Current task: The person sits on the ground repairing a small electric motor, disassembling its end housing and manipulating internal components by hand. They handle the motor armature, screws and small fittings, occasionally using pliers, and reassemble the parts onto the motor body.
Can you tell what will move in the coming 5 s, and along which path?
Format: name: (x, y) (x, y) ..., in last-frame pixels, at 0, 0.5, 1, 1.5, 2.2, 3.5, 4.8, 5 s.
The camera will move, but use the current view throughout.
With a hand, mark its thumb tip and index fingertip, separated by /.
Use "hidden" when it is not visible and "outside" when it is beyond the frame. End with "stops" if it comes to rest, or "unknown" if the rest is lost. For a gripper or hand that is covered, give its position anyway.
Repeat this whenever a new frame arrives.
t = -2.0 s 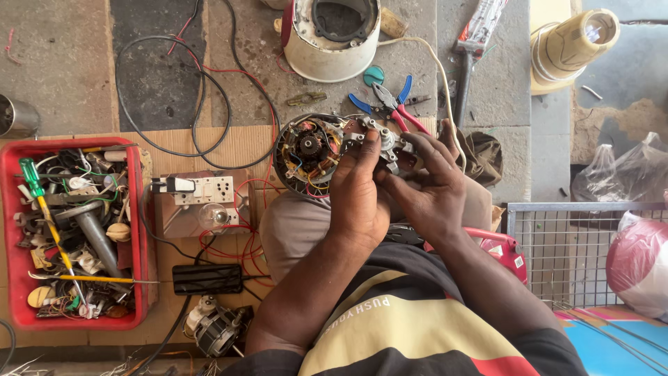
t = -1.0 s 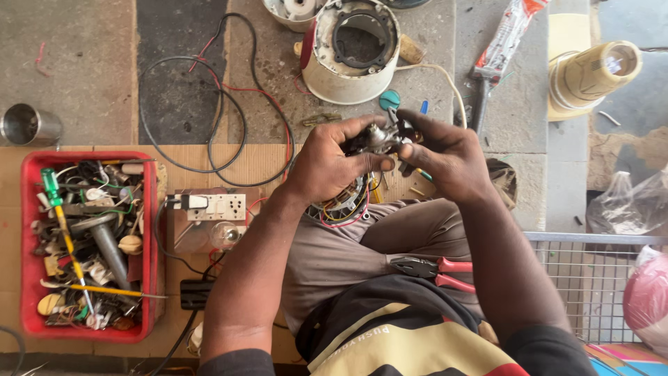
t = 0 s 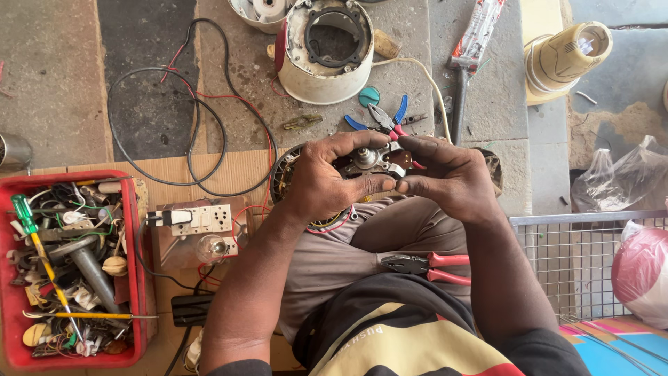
metal motor end housing with brush holder: (368, 160) (368, 166) (369, 172) (362, 160) (359, 155) (355, 156) (359, 169) (359, 168)
U-shaped metal bracket: (395, 167) (394, 174) (392, 183) (388, 171) (382, 168) (376, 169) (383, 182) (384, 181)
left hand: (392, 185)/(389, 142) (387, 187)/(386, 146) (389, 199)/(388, 151) (379, 182)/(379, 135) (375, 181)/(375, 135) (365, 176)/(370, 146) (376, 194)/(377, 151) (379, 193)/(379, 150)
right hand: (404, 184)/(400, 137) (405, 191)/(399, 146) (405, 201)/(401, 157) (399, 187)/(391, 143) (393, 181)/(386, 143) (387, 185)/(380, 146) (395, 198)/(387, 153) (397, 192)/(388, 153)

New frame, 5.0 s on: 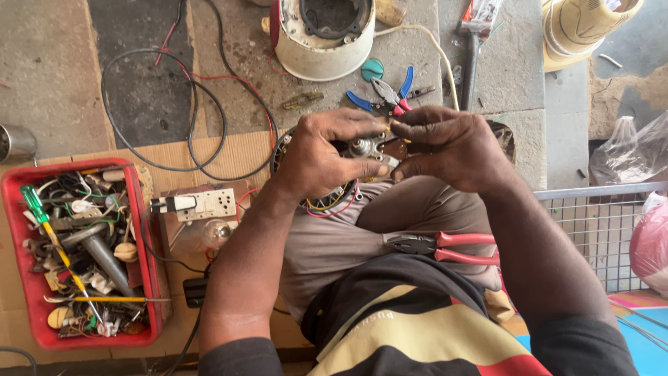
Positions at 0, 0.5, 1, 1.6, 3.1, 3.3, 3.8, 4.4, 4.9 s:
metal motor end housing with brush holder: (362, 147) (364, 144) (366, 148) (369, 136) (371, 136) (371, 136) (371, 138) (371, 144) (370, 143)
U-shaped metal bracket: (388, 160) (391, 156) (392, 160) (398, 128) (402, 127) (401, 127) (401, 128) stops
left hand: (383, 173)/(383, 127) (379, 172)/(384, 125) (383, 175)/(388, 129) (383, 161)/(388, 122) (388, 157)/(390, 120) (388, 156)/(388, 120) (388, 158)/(388, 123) (392, 167)/(391, 125) (388, 162)/(390, 123)
right hand: (403, 171)/(392, 130) (404, 168)/(394, 127) (404, 176)/(400, 132) (404, 163)/(403, 145) (403, 162)/(403, 142) (403, 162)/(403, 144) stops

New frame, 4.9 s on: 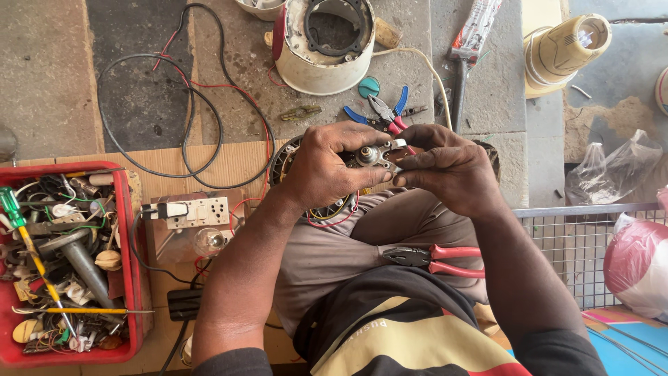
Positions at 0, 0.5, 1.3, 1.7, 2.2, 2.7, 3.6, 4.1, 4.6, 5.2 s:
metal motor end housing with brush holder: (368, 157) (369, 164) (363, 162) (363, 164) (365, 179) (367, 192) (367, 177) (372, 170) (371, 162) (372, 163)
U-shaped metal bracket: (397, 147) (397, 156) (391, 177) (389, 178) (391, 174) (401, 173) (393, 162) (397, 158) (404, 155) (403, 155)
left hand: (386, 175)/(389, 138) (383, 186)/(388, 145) (386, 191)/(384, 145) (385, 189)/(383, 149) (383, 200)/(384, 163) (383, 203)/(379, 183) (371, 188)/(380, 161) (375, 180)/(386, 150) (383, 180)/(389, 141) (384, 192)/(392, 142)
right hand: (404, 182)/(399, 162) (411, 181)/(418, 138) (403, 156)/(396, 144) (396, 155)/(391, 152) (401, 175)/(392, 158) (407, 188)/(402, 157) (399, 169)/(394, 148) (400, 172)/(402, 145) (406, 183)/(406, 137) (406, 184)/(402, 140)

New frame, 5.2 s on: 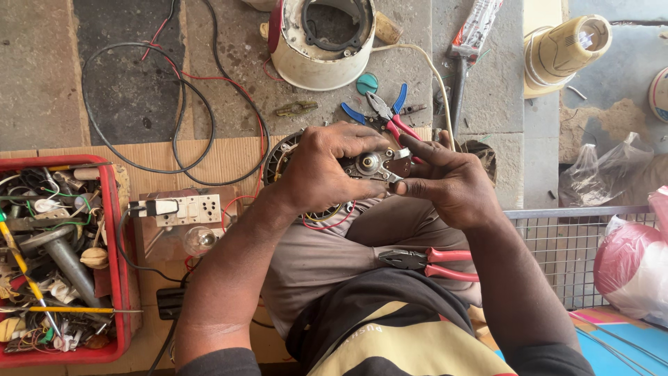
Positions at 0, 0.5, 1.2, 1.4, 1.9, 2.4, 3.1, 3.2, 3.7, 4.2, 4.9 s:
metal motor end housing with brush holder: (369, 163) (367, 160) (365, 154) (359, 146) (356, 145) (355, 145) (353, 148) (353, 147) (359, 149) (353, 146) (353, 139)
U-shaped metal bracket: (401, 156) (398, 154) (394, 153) (389, 149) (385, 146) (385, 146) (389, 161) (389, 162) (425, 146) (420, 149) (410, 149)
left hand: (382, 193)/(391, 143) (381, 184)/(387, 143) (381, 180)/(384, 136) (383, 174)/(382, 134) (373, 174)/(380, 131) (371, 172)/(379, 130) (368, 175)/(377, 136) (368, 172)/(375, 136) (369, 173)/(370, 132) (359, 162)/(366, 130) (356, 154)/(364, 124)
right hand: (403, 184)/(400, 140) (402, 182)/(397, 142) (399, 177)/(396, 135) (395, 171)/(390, 133) (390, 168)/(385, 127) (390, 168)/(386, 132) (389, 187)/(385, 136) (389, 185)/(385, 136) (447, 160)/(422, 122) (451, 156)/(413, 124) (423, 157)/(414, 117)

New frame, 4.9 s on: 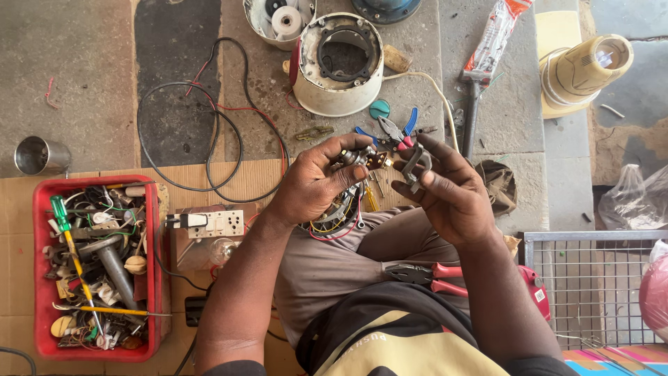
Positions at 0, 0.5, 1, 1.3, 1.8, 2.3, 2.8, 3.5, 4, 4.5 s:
metal motor end housing with brush holder: (361, 159) (361, 160) (373, 165) (377, 163) (366, 171) (354, 152) (350, 163) (354, 173) (353, 166) (357, 159)
U-shaped metal bracket: (415, 167) (416, 169) hidden hidden hidden (397, 198) stops
small yellow-handled screwdriver: (369, 198) (369, 198) (369, 198) (387, 198) (417, 196) (450, 195) (409, 175) (401, 187) (393, 179) (390, 163)
left hand: (363, 172)/(371, 145) (363, 173)/(371, 144) (382, 183)/(385, 150) (394, 179)/(393, 140) (385, 191)/(381, 157) (377, 172)/(380, 138) (376, 186)/(375, 149) (375, 196)/(380, 160) (376, 185)/(378, 150) (375, 176)/(376, 143)
right hand: (428, 175)/(421, 137) (420, 185)/(421, 140) (382, 186)/(385, 169) (358, 190)/(359, 176) (354, 193)/(354, 184) (450, 184)/(440, 164) (414, 194)/(408, 177) (420, 207)/(406, 188) (399, 194)/(395, 178) (393, 168)/(392, 157)

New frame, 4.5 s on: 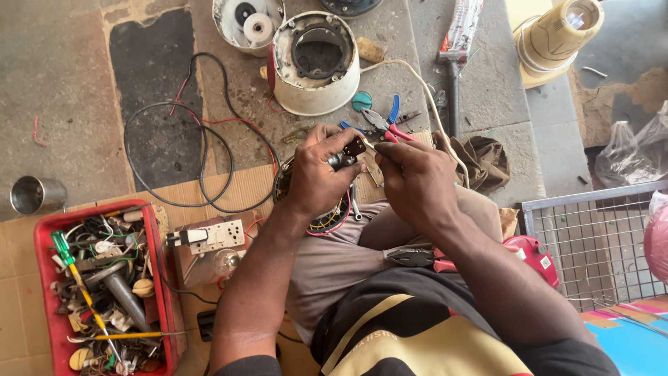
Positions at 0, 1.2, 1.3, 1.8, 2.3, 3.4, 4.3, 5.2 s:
metal motor end housing with brush holder: (345, 154) (336, 150) (344, 149) (348, 151) (338, 152) (335, 150) (348, 170) (362, 166)
U-shaped metal bracket: (391, 186) (391, 186) (391, 186) (391, 186) (391, 186) (391, 186) (391, 186) (420, 155)
small yellow-handled screwdriver: (376, 151) hidden hidden (397, 172) (383, 133) (391, 157) hidden hidden
left hand: (365, 168)/(362, 135) (348, 161)/(350, 131) (352, 160)/(354, 127) (366, 164)/(363, 129) (357, 172)/(357, 135) (355, 167)/(354, 140) (366, 191)/(362, 148) (384, 187)/(367, 141)
right hand: (381, 157)/(379, 147) (361, 146)/(356, 146) (369, 143)/(368, 146) (381, 154)/(376, 142) (365, 151)/(359, 144) (360, 147)/(356, 142) (334, 188)/(333, 181) (386, 175)/(383, 160)

